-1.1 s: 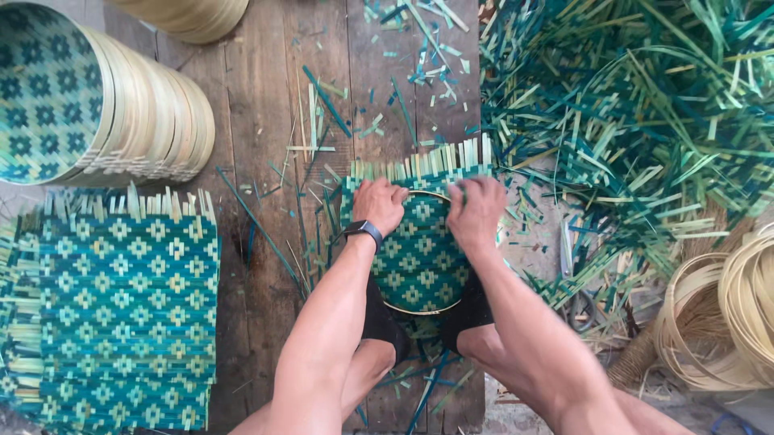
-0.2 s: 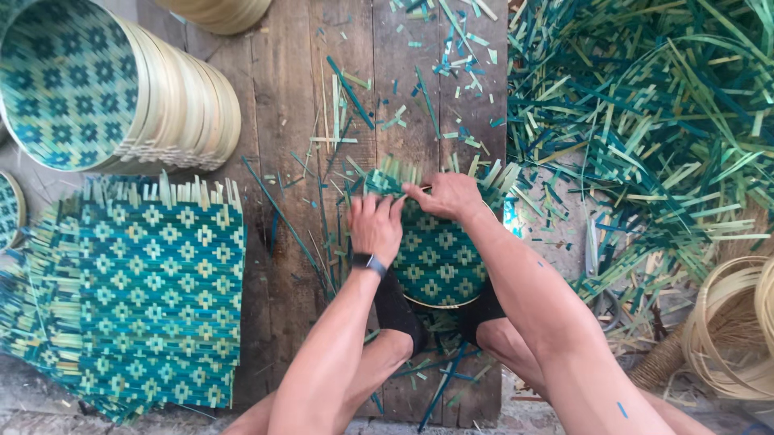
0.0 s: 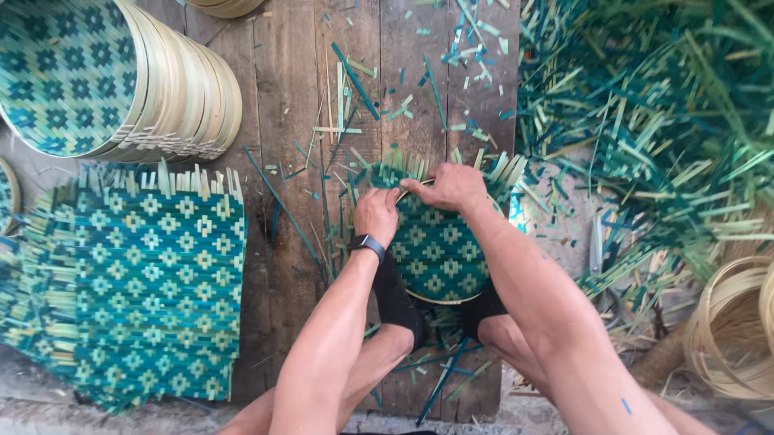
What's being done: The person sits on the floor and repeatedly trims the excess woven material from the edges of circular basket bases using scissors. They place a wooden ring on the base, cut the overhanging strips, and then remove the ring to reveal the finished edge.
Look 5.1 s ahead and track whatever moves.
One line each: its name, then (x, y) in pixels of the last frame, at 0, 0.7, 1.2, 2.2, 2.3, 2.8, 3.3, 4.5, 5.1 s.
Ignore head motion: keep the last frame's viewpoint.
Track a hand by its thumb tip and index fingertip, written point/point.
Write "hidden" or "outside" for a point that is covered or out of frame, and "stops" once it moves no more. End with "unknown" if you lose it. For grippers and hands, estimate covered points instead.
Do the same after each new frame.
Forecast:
round green woven basket base with bamboo rim and wooden disc: (443, 242) (440, 239) (437, 227) (432, 227) (444, 206) (455, 251) (457, 253) (463, 232) (467, 235)
metal scissors with pale handles: (600, 268) (600, 268) (600, 268) (600, 268) (600, 268) (600, 268) (600, 268) (600, 268) (713, 308)
left hand: (398, 190)/(394, 197) (385, 210)/(380, 219) (373, 215)/(363, 212) (350, 216)/(362, 212) (338, 215)/(352, 211) (391, 222)/(370, 208) (456, 208)/(448, 182) (483, 260)/(445, 209) (486, 260)/(450, 207)
right hand: (402, 187)/(433, 189) (400, 186)/(432, 185) (518, 154)/(519, 154) (501, 232)/(510, 226) (541, 229)/(537, 219) (552, 236)/(533, 235) (509, 219)/(506, 203) (580, 319)/(601, 299) (717, 306)/(718, 295)

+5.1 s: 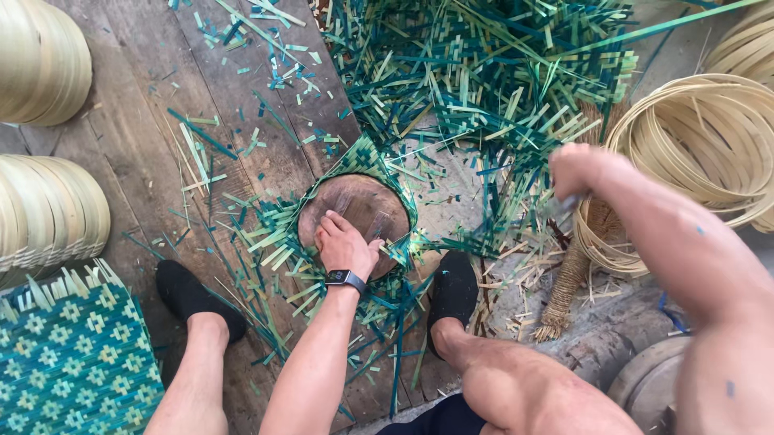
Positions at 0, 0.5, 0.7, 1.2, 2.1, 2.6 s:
round green woven basket base with bamboo rim and wooden disc: (354, 226) (354, 225) (361, 226) (359, 231) (361, 240) (356, 245)
metal scissors with pale handles: (561, 203) (519, 204) (462, 222) (419, 197) (393, 188) (385, 189)
left hand: (380, 241)/(326, 208) (381, 241)/(333, 203) (385, 243)/(338, 205) (384, 249)/(340, 208) (364, 266)/(357, 212) (354, 265)/(368, 220)
right hand: (571, 200)/(573, 191) (516, 229)/(538, 219) (456, 243)/(481, 225) (427, 207)/(445, 185) (421, 201)/(436, 179) (420, 195)/(421, 176)

